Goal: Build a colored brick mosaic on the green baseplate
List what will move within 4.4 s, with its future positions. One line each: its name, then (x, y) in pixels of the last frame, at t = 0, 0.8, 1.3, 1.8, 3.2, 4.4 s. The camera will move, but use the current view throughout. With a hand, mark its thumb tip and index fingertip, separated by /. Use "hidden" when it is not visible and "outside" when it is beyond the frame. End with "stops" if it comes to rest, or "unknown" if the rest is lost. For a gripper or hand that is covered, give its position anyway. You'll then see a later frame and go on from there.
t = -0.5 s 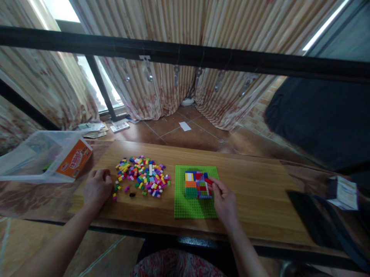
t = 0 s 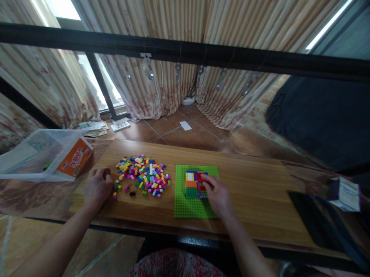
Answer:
right hand: (205, 182)/(199, 176) (201, 179)/(197, 173) (206, 174)/(207, 168) (202, 175)/(202, 170) (209, 174)/(205, 171) (167, 189)/(163, 187)

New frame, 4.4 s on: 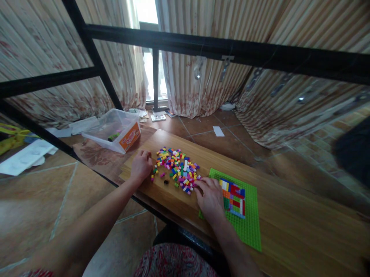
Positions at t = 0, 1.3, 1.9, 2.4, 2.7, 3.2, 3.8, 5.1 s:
narrow red brick: (195, 185) (196, 183) (207, 184) (240, 190) (235, 191) stops
right hand: (197, 188)/(193, 185) (197, 183)/(194, 184) (209, 185)/(206, 184) (245, 191)/(240, 187) (239, 189)/(234, 187) (239, 190)/(233, 190) (241, 190)/(235, 188) (240, 191)/(236, 191)

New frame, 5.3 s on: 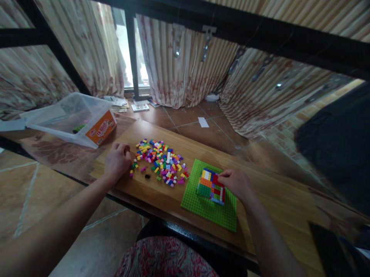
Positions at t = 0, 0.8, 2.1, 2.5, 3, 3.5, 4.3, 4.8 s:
right hand: (221, 179)/(217, 180) (222, 179)/(218, 180) (220, 180)/(218, 181) (218, 178)/(218, 181) (218, 174)/(220, 173) (216, 175)/(217, 175) (224, 184)/(225, 182) (186, 176)/(183, 177)

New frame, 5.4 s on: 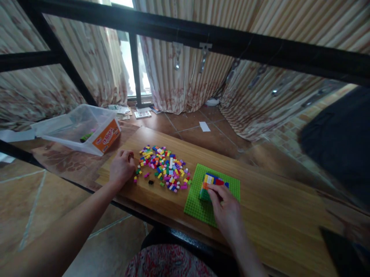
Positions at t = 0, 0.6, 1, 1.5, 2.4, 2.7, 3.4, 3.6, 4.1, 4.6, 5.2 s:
small red brick: (207, 185) (221, 184) (220, 184) (222, 184) (222, 186) (222, 186) hidden hidden hidden hidden hidden
small dark red brick: hidden hidden hidden hidden hidden hidden (187, 177) (187, 178) (197, 176) (227, 184) (224, 186)
right hand: (210, 190)/(206, 188) (225, 186)/(220, 184) (223, 185)/(218, 185) (224, 185)/(221, 182) (223, 184)/(222, 187) (224, 184)/(223, 187) (190, 178)/(186, 181) (189, 178)/(186, 183) (199, 177)/(195, 179) (230, 186)/(226, 185) (225, 186)/(223, 184)

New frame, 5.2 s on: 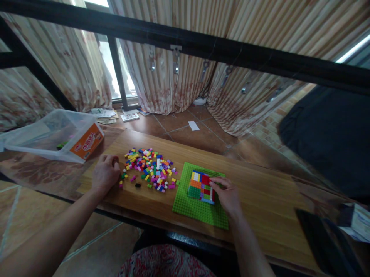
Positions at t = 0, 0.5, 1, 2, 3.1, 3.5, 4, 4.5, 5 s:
tiny red brick: hidden hidden hidden hidden (165, 186) (210, 180) stops

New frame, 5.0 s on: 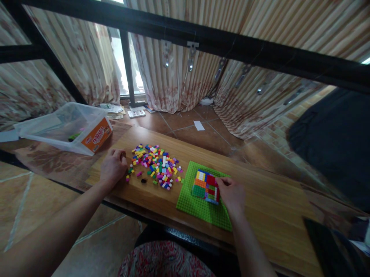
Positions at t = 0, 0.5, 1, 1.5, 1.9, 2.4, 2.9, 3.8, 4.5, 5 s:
small blue brick: hidden hidden hidden hidden hidden hidden (168, 174) (221, 177) (217, 177) (216, 178)
right hand: (218, 178)/(216, 182) (217, 179)/(216, 181) (216, 180)/(215, 181) (240, 188)/(237, 190) (195, 192)/(191, 193) (167, 173)/(163, 172) (168, 174)/(164, 175) (223, 176)/(220, 175) (220, 175)/(215, 175) (219, 175)/(214, 176)

